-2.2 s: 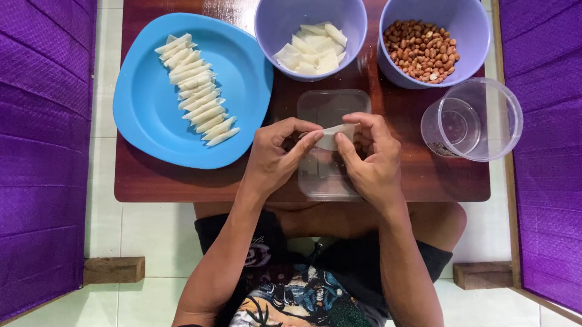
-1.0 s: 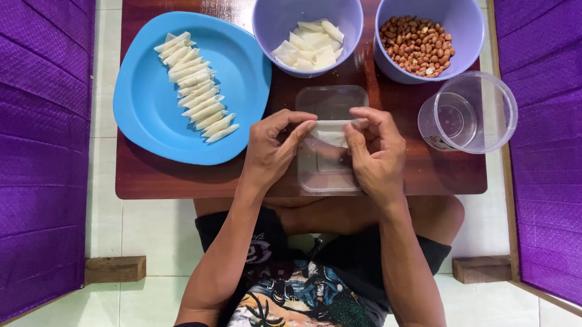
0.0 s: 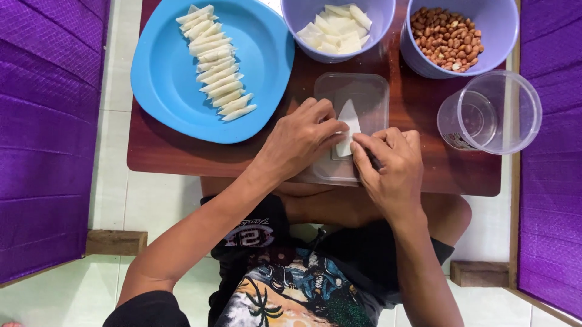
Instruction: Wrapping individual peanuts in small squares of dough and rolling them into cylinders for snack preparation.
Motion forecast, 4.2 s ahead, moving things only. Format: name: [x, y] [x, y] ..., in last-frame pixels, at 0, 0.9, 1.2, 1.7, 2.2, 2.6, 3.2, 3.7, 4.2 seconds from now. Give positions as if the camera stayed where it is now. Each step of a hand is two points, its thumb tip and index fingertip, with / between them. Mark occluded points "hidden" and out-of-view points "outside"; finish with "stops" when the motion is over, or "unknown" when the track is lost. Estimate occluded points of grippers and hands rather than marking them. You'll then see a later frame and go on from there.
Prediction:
left hand: [344, 133]/[339, 130] [339, 140]/[339, 133] [387, 99]/[396, 89] [428, 50]/[430, 41] [424, 51]/[430, 47] [424, 50]/[432, 47] [420, 52]/[429, 49] [424, 55]/[430, 50] [398, 80]/[407, 73]
right hand: [352, 144]/[353, 137] [352, 137]/[357, 134] [414, 103]/[410, 94] [428, 51]/[432, 24] [466, 46]/[456, 26] [468, 45]/[458, 30] [467, 33]/[463, 20] [470, 46]/[457, 16] [441, 103]/[423, 68]

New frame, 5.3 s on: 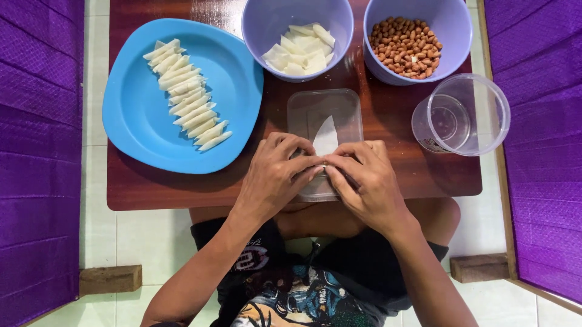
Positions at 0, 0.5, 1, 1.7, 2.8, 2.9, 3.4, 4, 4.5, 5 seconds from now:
white dough wrapper: [326, 142] [328, 141] [328, 140] [328, 142] [327, 140] [327, 141] [326, 139] [311, 153] stops
clear rectangular plastic lid: [325, 144] [325, 144] [325, 144] [325, 144] [325, 144] [325, 144] [325, 144] [310, 141] stops
left hand: [318, 166]/[320, 163] [322, 164]/[323, 162] [322, 165]/[325, 160] [323, 166]/[324, 160] [321, 159]/[320, 158] [321, 160]/[320, 158] [321, 160]/[321, 157] [307, 170]/[309, 161] [301, 169]/[304, 153] [300, 167]/[304, 153]
right hand: [327, 166]/[324, 161] [327, 165]/[327, 162] [328, 163]/[329, 161] [330, 168]/[330, 162] [327, 161]/[329, 159] [327, 159]/[330, 159] [325, 156]/[328, 156] [302, 172]/[307, 170] [302, 169]/[304, 167] [300, 169]/[303, 167]

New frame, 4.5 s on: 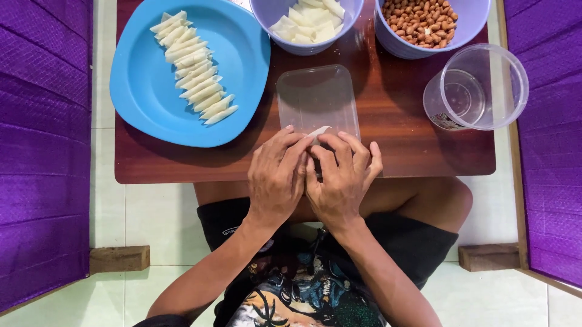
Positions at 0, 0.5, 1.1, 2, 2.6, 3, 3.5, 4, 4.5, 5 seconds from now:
white dough wrapper: [316, 134] [317, 134] [317, 133] [336, 124] [335, 123] [333, 120] [330, 126] stops
left hand: [308, 152]/[313, 136] [308, 151]/[313, 136] [307, 149]/[313, 135] [327, 140]/[331, 139] [329, 138]/[325, 139] [329, 135]/[325, 135] [326, 141]/[323, 144] [326, 140]/[326, 137] stops
right hand: [309, 152]/[312, 150] [308, 152]/[312, 150] [308, 152]/[311, 150] [332, 141]/[338, 141] [333, 138]/[338, 138] [335, 134]/[336, 135] [330, 141]/[335, 139] [331, 139]/[333, 139] [329, 135]/[333, 136] [330, 136]/[333, 134]

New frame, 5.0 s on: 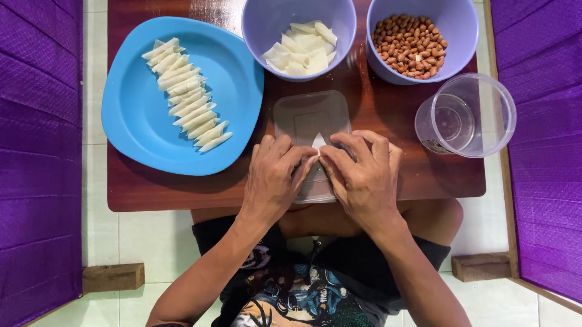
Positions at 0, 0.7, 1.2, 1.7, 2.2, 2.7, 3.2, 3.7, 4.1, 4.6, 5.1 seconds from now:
white dough wrapper: [318, 144] [321, 146] [318, 146] [314, 151] [310, 157] [303, 168] [269, 161] [188, 131] [191, 128] [188, 126] [191, 119]
left hand: [316, 157]/[314, 155] [316, 153]/[313, 154] [319, 155]/[317, 144] [321, 158]/[318, 144] [323, 163]/[316, 155] [328, 182]/[311, 160] [276, 166]/[274, 155] [186, 131]/[185, 131] [190, 127]/[185, 129] [189, 130]/[183, 131] [184, 126]/[183, 128]
right hand: [320, 155]/[323, 152] [319, 152]/[323, 151] [324, 152]/[322, 150] [323, 154]/[306, 161] [325, 162]/[317, 155] [314, 171]/[302, 173] [281, 162]/[273, 165] [196, 120]/[198, 128] [197, 117]/[210, 121] [192, 112]/[210, 121] [227, 115]/[223, 122]

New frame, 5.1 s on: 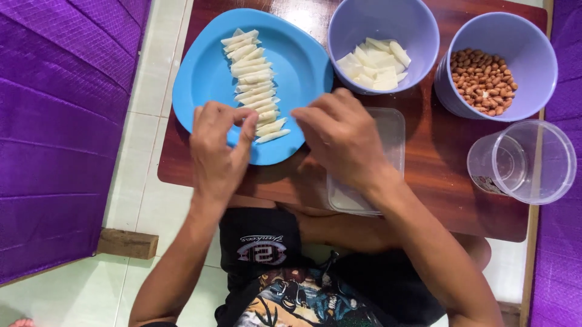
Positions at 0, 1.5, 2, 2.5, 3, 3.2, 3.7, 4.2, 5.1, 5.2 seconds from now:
left hand: [257, 116]/[254, 117] [365, 4]/outside [373, 2]/outside [357, 18]/outside [375, 8]/outside [348, 15]/outside [334, 34]/outside [336, 30]/outside [355, 45]/[370, 4] [350, 57]/[376, 1]
right hand: [300, 113]/[294, 119] [405, 48]/[399, 46] [386, 45]/[383, 48] [375, 57]/[379, 47] [402, 28]/[388, 28] [396, 32]/[393, 4] [384, 64]/[377, 67] [381, 30]/[384, 24] [454, 14]/outside [429, 36]/[425, 26]

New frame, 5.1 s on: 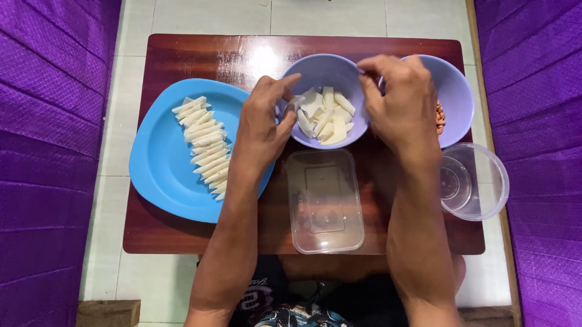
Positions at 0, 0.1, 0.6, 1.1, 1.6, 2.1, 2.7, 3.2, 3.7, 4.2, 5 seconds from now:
purple bowl of dough pieces: [325, 101] [325, 102] [328, 105] [325, 105] [325, 105] [330, 107] [329, 109] [333, 109] [331, 108] [334, 108] [329, 106]
folded white dough piece: hidden hidden [344, 91] [326, 105] hidden hidden hidden hidden hidden hidden hidden
left hand: [294, 108]/[299, 77] [292, 117]/[302, 75] [302, 120]/[305, 83] [320, 106]/[324, 94] [302, 97]/[305, 79] [290, 110]/[293, 65] [290, 111]/[295, 68] [293, 111]/[293, 72] [292, 112]/[293, 73] [293, 112]/[296, 72] [295, 100]/[290, 76]
right hand: [366, 78]/[361, 67] [354, 93]/[349, 86] [346, 87]/[340, 66] [329, 99]/[318, 78] [318, 106]/[319, 68] [328, 101]/[319, 88] [340, 101]/[337, 104] [340, 144]/[332, 125] [334, 109]/[323, 65] [346, 126]/[345, 124] [343, 96]/[338, 90]

